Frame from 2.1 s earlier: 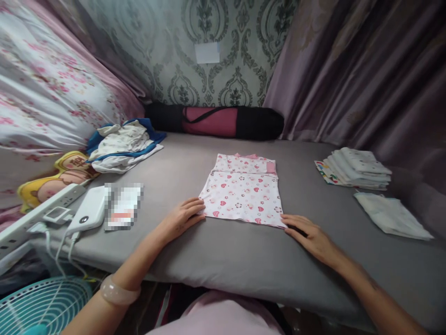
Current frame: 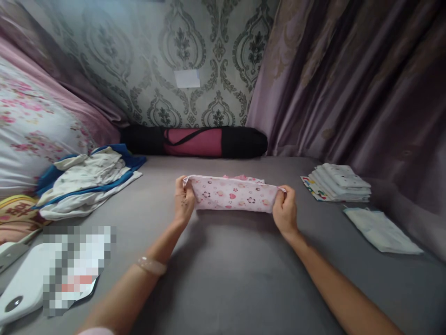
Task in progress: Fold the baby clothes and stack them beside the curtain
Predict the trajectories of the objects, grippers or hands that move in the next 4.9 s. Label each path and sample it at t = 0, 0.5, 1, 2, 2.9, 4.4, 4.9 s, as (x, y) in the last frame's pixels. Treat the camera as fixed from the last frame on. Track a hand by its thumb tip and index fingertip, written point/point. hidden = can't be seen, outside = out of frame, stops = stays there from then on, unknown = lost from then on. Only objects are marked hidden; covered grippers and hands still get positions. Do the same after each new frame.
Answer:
left hand: (191, 181)/(190, 180) (197, 169)/(197, 171) (203, 171)/(201, 174) (201, 193)/(203, 192) (222, 187)/(216, 179) (208, 200)/(209, 190) (208, 201)/(210, 194)
right hand: (280, 191)/(278, 189) (269, 175)/(269, 173) (264, 178)/(264, 181) (265, 182)/(265, 185) (232, 188)/(235, 179) (231, 184)/(233, 176) (226, 185)/(228, 178)

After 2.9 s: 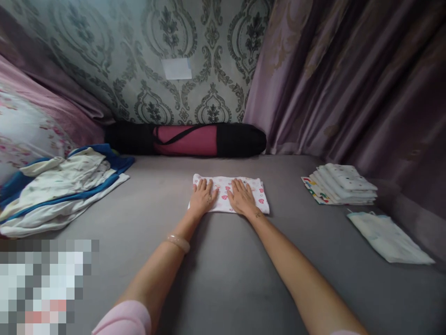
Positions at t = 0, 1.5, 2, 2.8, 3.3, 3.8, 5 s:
white baby top with pink print: (227, 195) (227, 195) (227, 195) (227, 195) (227, 195) (227, 195) (237, 209)
left hand: (217, 190)/(211, 181) (201, 206)/(202, 195) (201, 207)/(204, 199) (192, 203)/(193, 188) (193, 201)/(193, 189) (199, 207)/(201, 200) (198, 222)/(200, 228)
right hand: (228, 191)/(232, 181) (227, 187)/(229, 178) (222, 189)/(223, 180) (196, 186)/(198, 178) (196, 186)/(195, 179) (234, 196)/(237, 186) (269, 212)/(271, 216)

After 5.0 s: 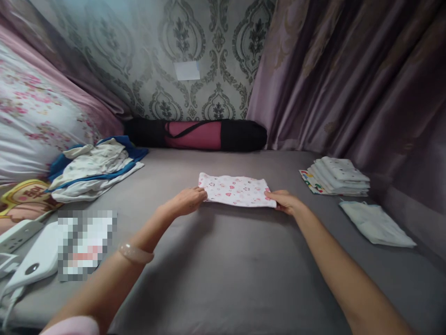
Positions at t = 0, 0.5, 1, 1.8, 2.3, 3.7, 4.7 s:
white baby top with pink print: (236, 191) (240, 206) (242, 203) (214, 203) (212, 201) stops
left hand: (202, 199)/(203, 205) (228, 201)/(234, 194) (234, 221)/(239, 190) (206, 207)/(206, 195) (194, 199)/(197, 208) (184, 205)/(189, 197) (203, 212)/(207, 200)
right hand: (265, 197)/(266, 200) (269, 203)/(269, 207) (269, 197)/(263, 192) (210, 188)/(212, 186) (200, 192)/(202, 191) (192, 208)/(192, 195) (215, 196)/(217, 183)

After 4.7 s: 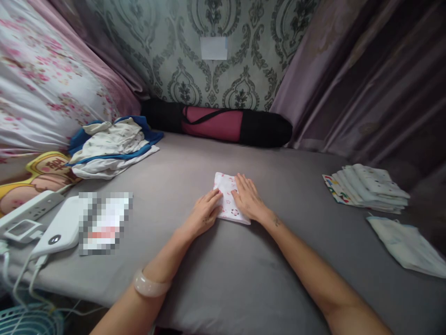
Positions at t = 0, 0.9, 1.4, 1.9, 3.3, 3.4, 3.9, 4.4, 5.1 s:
white baby top with pink print: (231, 198) (235, 200) (241, 199) (230, 164) (235, 182) stops
left hand: (219, 207)/(224, 195) (226, 190)/(217, 195) (230, 190)/(225, 187) (229, 159)/(224, 154) (257, 175)/(253, 170) (254, 174)/(251, 168) (258, 197)/(253, 183) (229, 172)/(227, 163) (223, 168)/(215, 166)
right hand: (233, 192)/(235, 178) (269, 207)/(267, 193) (275, 211)/(273, 199) stops

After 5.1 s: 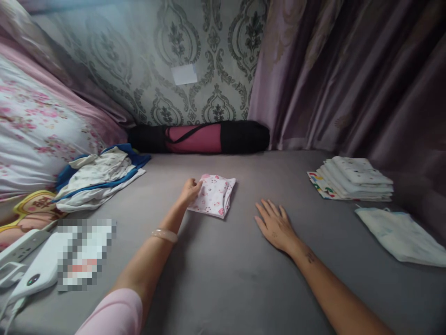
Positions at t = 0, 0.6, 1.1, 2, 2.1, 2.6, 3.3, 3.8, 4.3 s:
white baby top with pink print: (213, 195) (222, 192) (260, 210) (346, 228) (397, 230) (426, 231) (417, 237) (404, 233) (406, 239)
left hand: (203, 181)/(198, 180) (224, 184)/(221, 178) (251, 194)/(249, 188) (241, 204)/(243, 201) (242, 206)/(244, 203) stops
right hand: (257, 217)/(256, 205) (260, 219)/(258, 205) (280, 204)/(263, 196) (355, 215)/(350, 207) (407, 215)/(399, 207) (434, 215)/(419, 206) (423, 225)/(417, 218) (421, 219)/(414, 212) (385, 211)/(386, 206)

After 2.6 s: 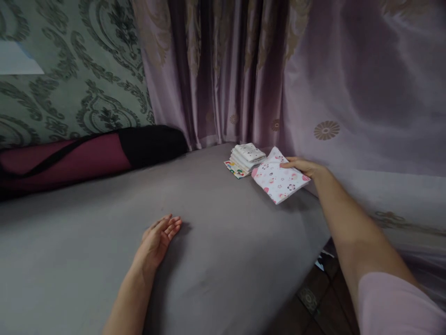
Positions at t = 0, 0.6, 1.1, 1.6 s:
right hand: (279, 167)/(275, 164) (279, 173)/(277, 170) (278, 170)/(275, 167) (265, 172)/(266, 169)

